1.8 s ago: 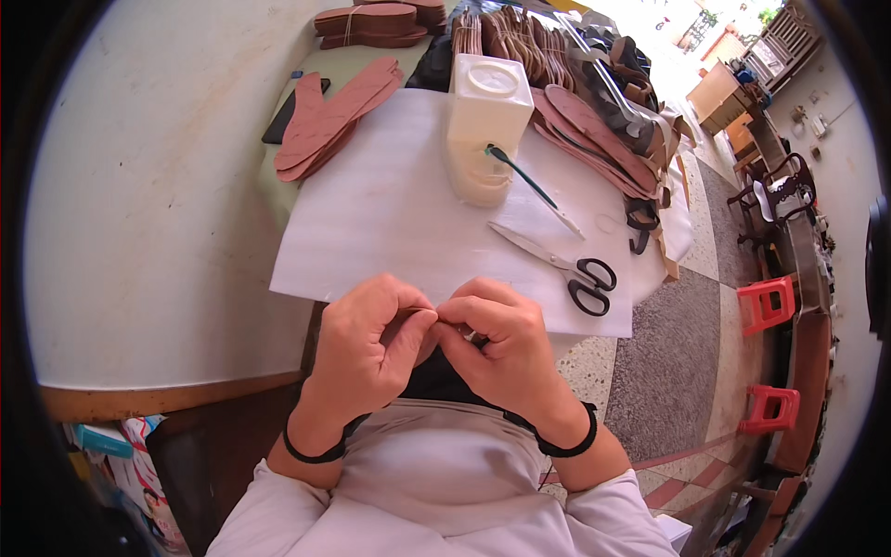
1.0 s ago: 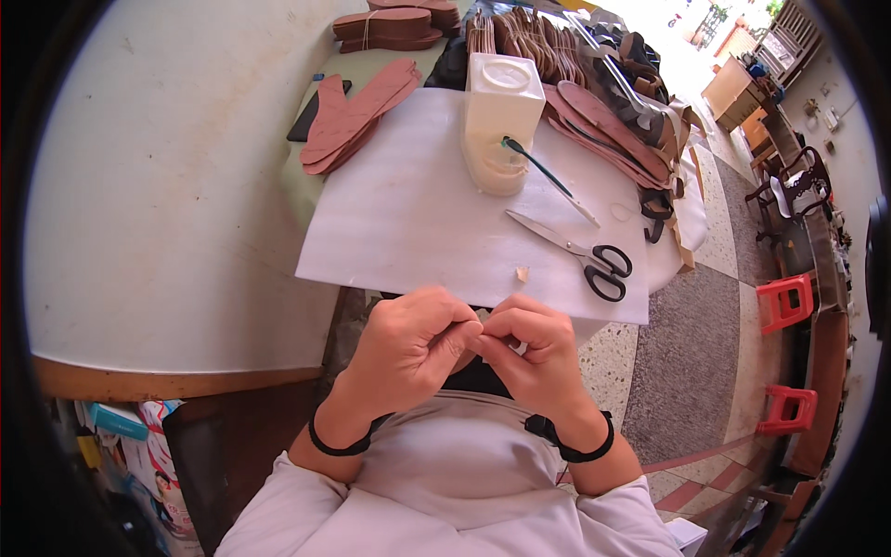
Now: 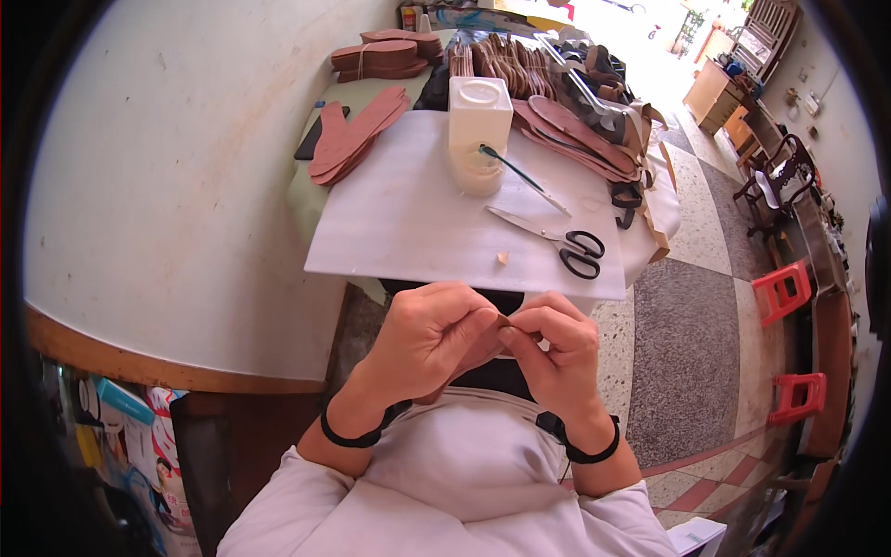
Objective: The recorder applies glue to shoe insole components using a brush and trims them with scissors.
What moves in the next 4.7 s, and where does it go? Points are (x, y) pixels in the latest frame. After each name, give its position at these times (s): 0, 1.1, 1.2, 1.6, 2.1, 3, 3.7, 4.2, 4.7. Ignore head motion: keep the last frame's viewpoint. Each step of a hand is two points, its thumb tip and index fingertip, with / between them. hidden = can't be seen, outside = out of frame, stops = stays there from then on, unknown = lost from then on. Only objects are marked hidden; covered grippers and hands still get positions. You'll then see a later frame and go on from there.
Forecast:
reddish-brown insole with tan edge trim: (477, 348) (469, 337) (473, 335) (479, 318) (477, 306) (524, 271) (460, 215) (426, 238) (430, 240)
left hand: (491, 314)/(488, 319) (484, 293)/(484, 296) (483, 292)/(486, 296) (474, 282)/(479, 284) (462, 278)/(463, 284) (473, 291)/(473, 294) (424, 250)/(438, 253) (432, 241)/(473, 255) (440, 245)/(476, 258)
right hand: (504, 331)/(509, 328) (511, 300)/(515, 301) (515, 296)/(518, 298) (525, 271)/(530, 279) (537, 253)/(539, 265) (601, 220)/(595, 226) (473, 292)/(470, 296) (477, 298)/(470, 302) (481, 297)/(479, 299)

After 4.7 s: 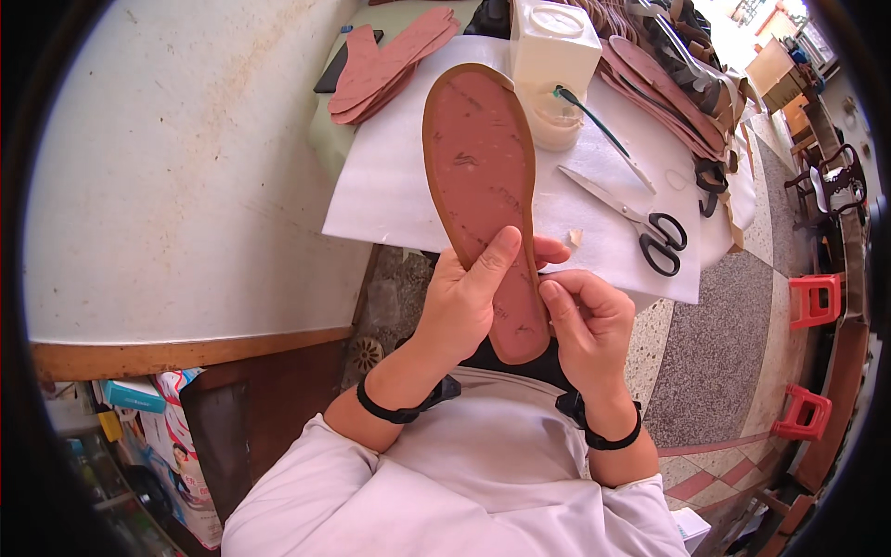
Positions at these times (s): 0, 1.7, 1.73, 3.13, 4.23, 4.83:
reddish-brown insole with tan edge trim: (489, 209) (460, 204) (460, 203) (435, 199) (442, 189) (438, 201)
left hand: (505, 224)/(547, 240) (516, 246)/(527, 263) (516, 247)/(528, 263) (514, 247)/(515, 256) (517, 259)/(522, 261) (505, 249)/(513, 251)
right hand: (545, 287)/(542, 289) (533, 295)/(533, 293) (533, 296)/(534, 294) (541, 296)/(534, 278) (530, 297)/(526, 293) (528, 311)/(528, 326)

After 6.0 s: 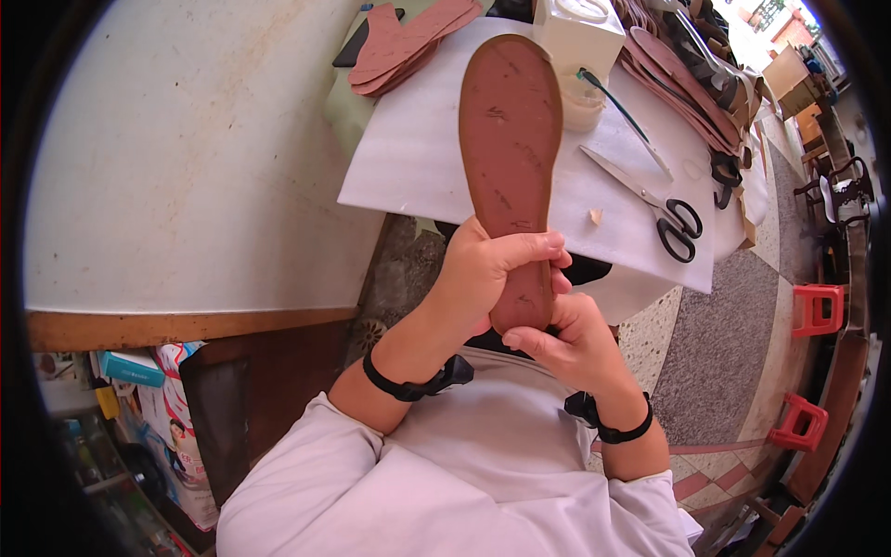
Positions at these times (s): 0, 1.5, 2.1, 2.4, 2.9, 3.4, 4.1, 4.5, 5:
reddish-brown insole with tan edge trim: (512, 181) (554, 177) (580, 198) (576, 204) (584, 204) (591, 213) (596, 218) (603, 230) (595, 229)
left hand: (548, 234)/(553, 244) (580, 248)/(593, 245) (552, 240)/(563, 252) (554, 246)/(569, 260) (557, 248)/(562, 266) (565, 261)/(571, 271) (571, 269)/(573, 283) (574, 282)/(582, 289) (558, 244)/(557, 273)
right hand: (511, 328)/(520, 336) (588, 277)/(569, 297) (579, 285)/(589, 311) (582, 282)/(581, 318) (601, 269)/(581, 301) (602, 260)/(583, 291) (636, 242)/(611, 258) (622, 260)/(598, 268) (615, 255)/(609, 288)

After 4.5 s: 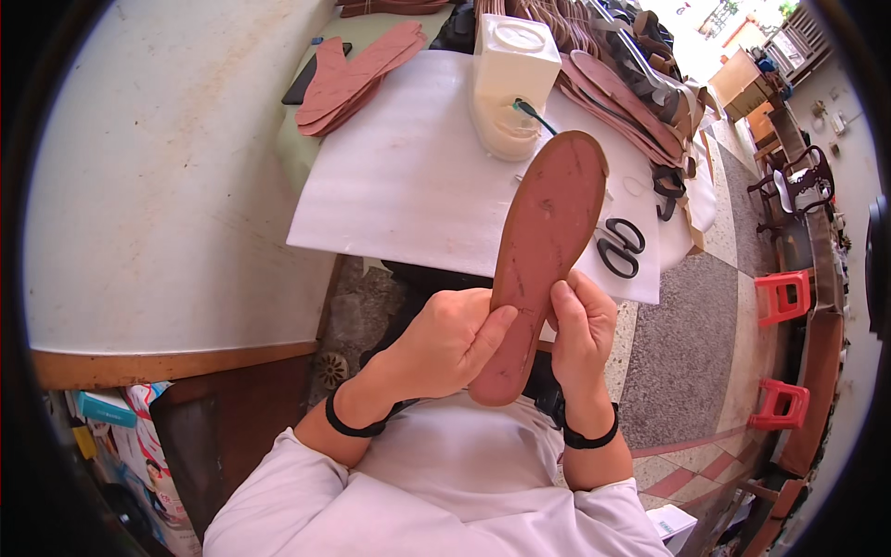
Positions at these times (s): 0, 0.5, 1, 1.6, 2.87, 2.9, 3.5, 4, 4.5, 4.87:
reddish-brown insole with tan edge trim: (539, 258) (532, 257) (534, 261) (499, 238) (546, 281) (546, 281) (512, 276) (516, 272) (513, 282) (518, 295)
left hand: (512, 309)/(522, 315) (494, 275)/(498, 302) (497, 283)/(493, 311) (498, 302)/(532, 258) (540, 348)/(540, 364) (540, 348)/(540, 364) (514, 326)/(522, 302) (473, 258)/(491, 247) (477, 266)/(487, 262) (489, 283)/(494, 279)
right hand: (560, 284)/(537, 293) (552, 280)/(550, 311) (543, 291)/(545, 319) (566, 280)/(558, 283) (597, 261)/(584, 292) (599, 261)/(585, 293) (544, 281)/(527, 295) (534, 302)/(516, 297) (515, 290)/(497, 281) (507, 310)/(494, 297)

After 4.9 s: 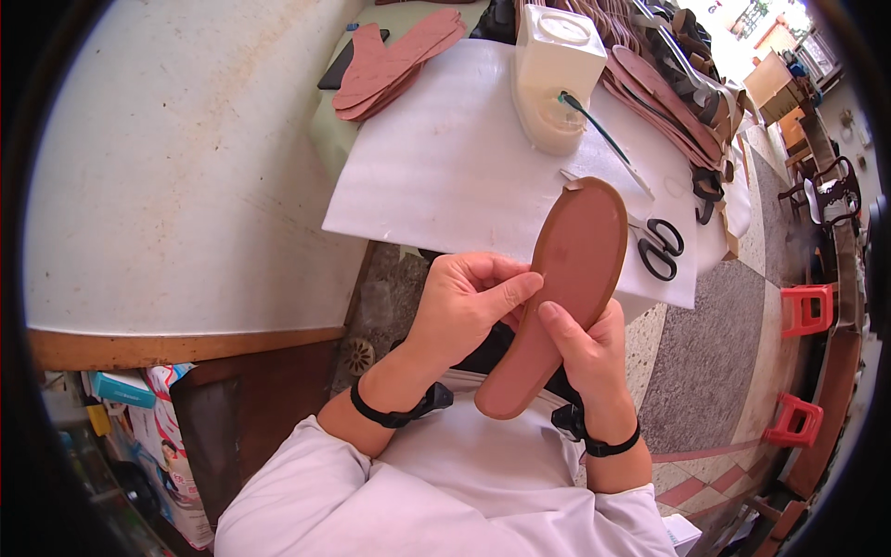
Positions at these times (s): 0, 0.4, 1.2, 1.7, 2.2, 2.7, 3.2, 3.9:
reddish-brown insole with tan edge trim: (560, 292) (563, 294) (574, 318) (569, 314) (593, 301) (610, 297) (637, 294) (611, 290)
left hand: (530, 278)/(536, 275) (539, 289)/(540, 281) (546, 316)/(542, 323) (540, 326)/(538, 328) (555, 323)/(549, 325) (554, 340)/(552, 337) (539, 350)/(540, 350) (568, 362)/(561, 369)
right hand: (548, 307)/(535, 293) (550, 306)/(536, 296) (558, 338)/(543, 329) (554, 328)/(541, 324) (581, 311)/(569, 304) (608, 292)/(596, 282) (646, 276)/(632, 266) (606, 303)/(591, 296)

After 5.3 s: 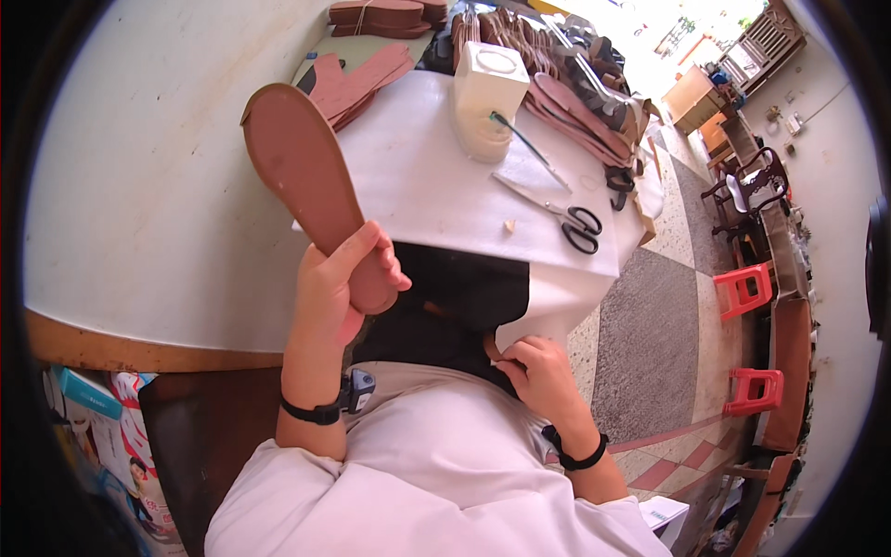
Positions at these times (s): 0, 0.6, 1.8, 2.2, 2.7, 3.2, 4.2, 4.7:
reddish-brown insole with tan edge trim: (317, 195) (288, 148) (412, 186) (423, 188) (408, 157) (397, 171) (433, 164) (418, 173)
brown trim strip: (493, 348) (389, 366) (440, 351) stops
left hand: (371, 221)/(380, 244) (343, 178)/(364, 205) (454, 229)/(472, 247) (463, 231)/(482, 250) (446, 189)/(467, 209) (425, 180)/(443, 200) (441, 178)/(482, 210) (434, 168)/(464, 199)
right hand: (504, 366)/(508, 359) (414, 366)/(398, 349) (456, 290)/(469, 309) (464, 283)/(472, 303) (448, 248)/(454, 274) (432, 263)/(441, 279) (447, 283)/(468, 287) (478, 266)/(479, 275)

